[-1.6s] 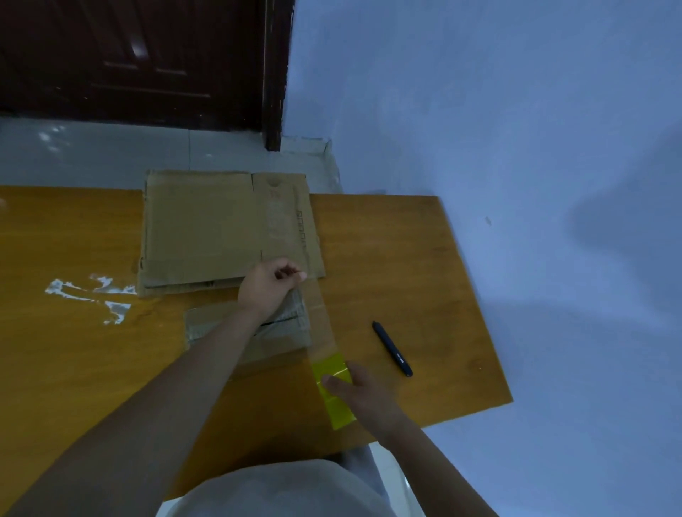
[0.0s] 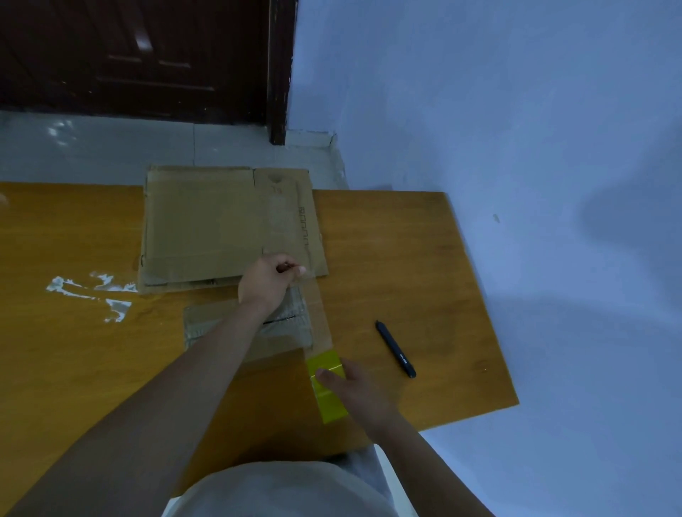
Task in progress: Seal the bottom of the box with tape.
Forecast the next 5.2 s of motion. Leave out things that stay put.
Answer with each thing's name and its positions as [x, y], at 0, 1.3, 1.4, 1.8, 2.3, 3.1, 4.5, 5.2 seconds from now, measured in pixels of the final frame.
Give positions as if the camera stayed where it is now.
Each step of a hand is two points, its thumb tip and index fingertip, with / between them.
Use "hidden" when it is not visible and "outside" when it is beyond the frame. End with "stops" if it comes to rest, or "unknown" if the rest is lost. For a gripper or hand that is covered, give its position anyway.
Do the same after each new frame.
small worn cardboard box: [258, 329] [264, 333] [265, 334] [259, 349] [256, 345] [258, 341] [252, 329] [253, 328]
yellow tape roll: [329, 388] [327, 381] [329, 381] [334, 374] [335, 364] [330, 367] [324, 364] [329, 361]
black utility knife: [395, 349] [395, 349] [395, 349] [395, 349] [395, 349] [395, 349] [395, 349] [380, 320]
right hand: [316, 365]/[309, 365] [316, 361]/[315, 354] [316, 362]/[317, 352] [324, 358]/[320, 353] [317, 353]/[317, 359] [311, 354]/[316, 362] [318, 339]/[316, 349] [377, 322]/[379, 319]

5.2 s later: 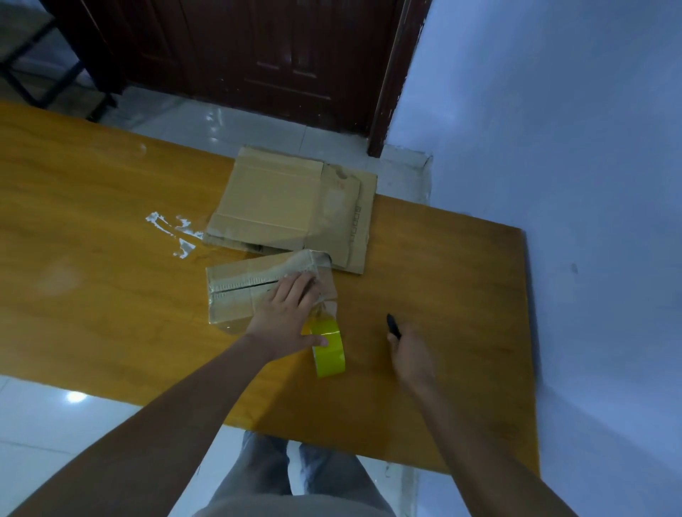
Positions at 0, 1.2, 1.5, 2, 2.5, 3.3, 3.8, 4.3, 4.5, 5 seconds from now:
small worn cardboard box: [266, 289] [267, 290] [267, 288] [266, 287] [263, 289] [259, 278] stops
yellow tape roll: [328, 349] [329, 349] [328, 349] [328, 351] [326, 357] [371, 374] [366, 363] [390, 408] [388, 403] [386, 390]
black utility knife: [395, 330] [365, 311] [395, 336] [382, 327] stops
left hand: [330, 343]/[314, 285] [332, 345]/[312, 288] [332, 346]/[314, 286] [332, 333]/[316, 284] [320, 300]/[311, 283] [308, 306]/[306, 284] stops
right hand: [392, 332]/[398, 332] [363, 307]/[368, 310] [396, 336]/[401, 336] [325, 325]/[322, 317] [326, 338]/[327, 334] [357, 345]/[362, 346] [361, 319]/[359, 328] [370, 354]/[377, 371] [376, 346]/[374, 360] [366, 337]/[364, 339]

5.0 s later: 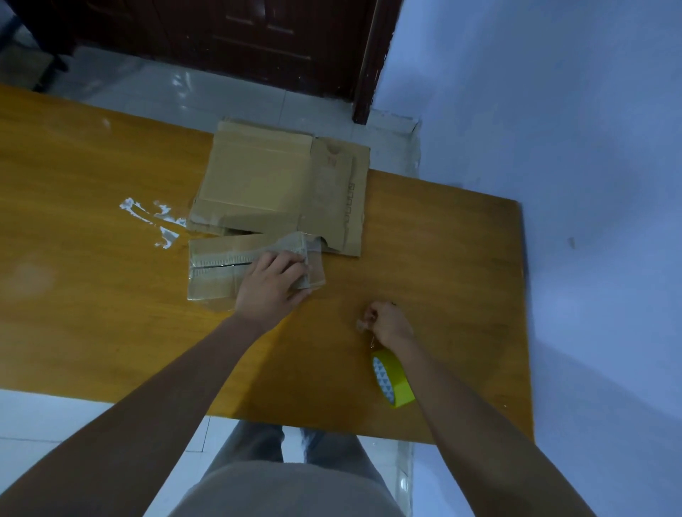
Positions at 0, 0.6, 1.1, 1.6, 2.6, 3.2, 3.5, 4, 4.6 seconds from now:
left hand: [306, 293]/[303, 270] [307, 293]/[305, 272] [303, 309]/[299, 279] [293, 271]/[282, 265] [294, 271]/[286, 259] [293, 270]/[285, 259] [294, 267]/[286, 257] [294, 268]/[286, 256] [294, 272]/[285, 263]
right hand: [366, 321]/[365, 324] [368, 318]/[383, 293] [329, 271]/[325, 268] [304, 272]/[302, 264] [311, 245]/[310, 250] [311, 273]/[294, 263] [316, 284]/[310, 270] [293, 301]/[307, 280] [299, 299]/[312, 288]

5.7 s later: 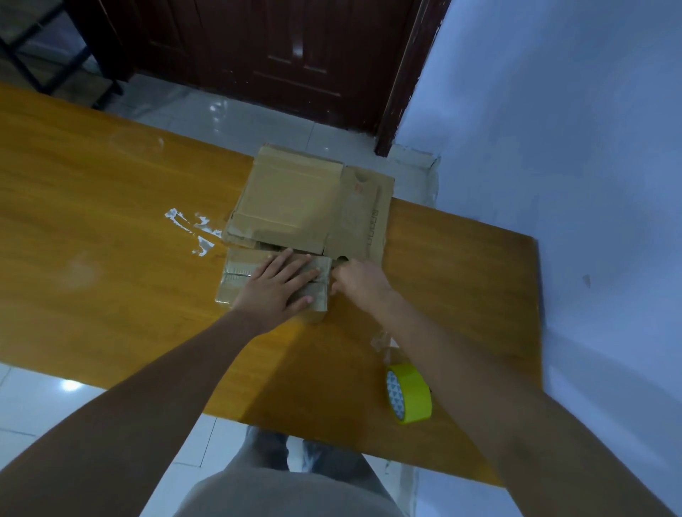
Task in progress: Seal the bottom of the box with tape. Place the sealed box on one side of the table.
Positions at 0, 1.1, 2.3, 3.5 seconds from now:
small worn cardboard box: [274, 282] [278, 297] [230, 168] [106, 95]
left hand: [314, 295]/[315, 268] [206, 240]/[214, 275] [183, 133]/[184, 142] [117, 120]/[105, 103]
right hand: [330, 284]/[337, 283] [338, 247]/[325, 271] [312, 141]/[314, 161] [157, 122]/[192, 114]

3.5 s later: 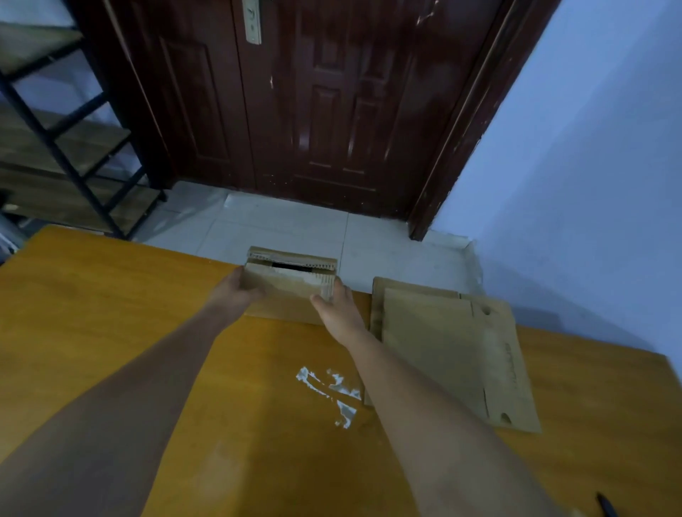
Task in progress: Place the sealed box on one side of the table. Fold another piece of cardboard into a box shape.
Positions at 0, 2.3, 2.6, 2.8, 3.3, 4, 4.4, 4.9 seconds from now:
small worn cardboard box: [289, 284] [297, 298] stops
brown cardboard box with notched flaps: [450, 354] hidden outside outside [511, 516] outside outside outside

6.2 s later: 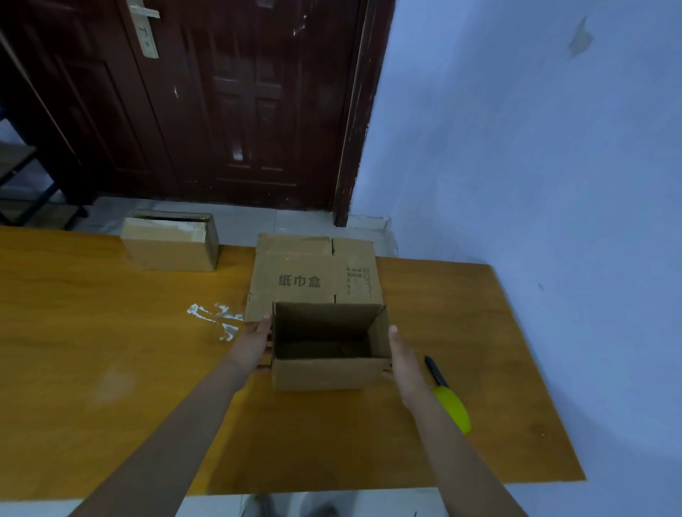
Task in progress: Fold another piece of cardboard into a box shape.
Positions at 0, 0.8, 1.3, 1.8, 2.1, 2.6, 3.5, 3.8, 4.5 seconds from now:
brown cardboard box with notched flaps: [329, 346] [323, 360] [322, 362] [320, 361] [323, 359] [319, 368] [320, 369] [325, 368] [318, 367]
left hand: [269, 312]/[278, 324] [269, 337]/[267, 336] [287, 348]/[271, 346] [290, 355]/[268, 348] [272, 334]/[270, 336] [292, 368]/[266, 315] [311, 355]/[293, 342] [316, 343]/[296, 346] [313, 351]/[294, 348]
right hand: [391, 325]/[387, 330] [376, 349]/[377, 353] [356, 359]/[368, 362] [349, 360]/[367, 361] [364, 327]/[383, 307] [360, 343]/[358, 350] [348, 341]/[352, 357] [345, 345]/[350, 348] [321, 351]/[333, 319]

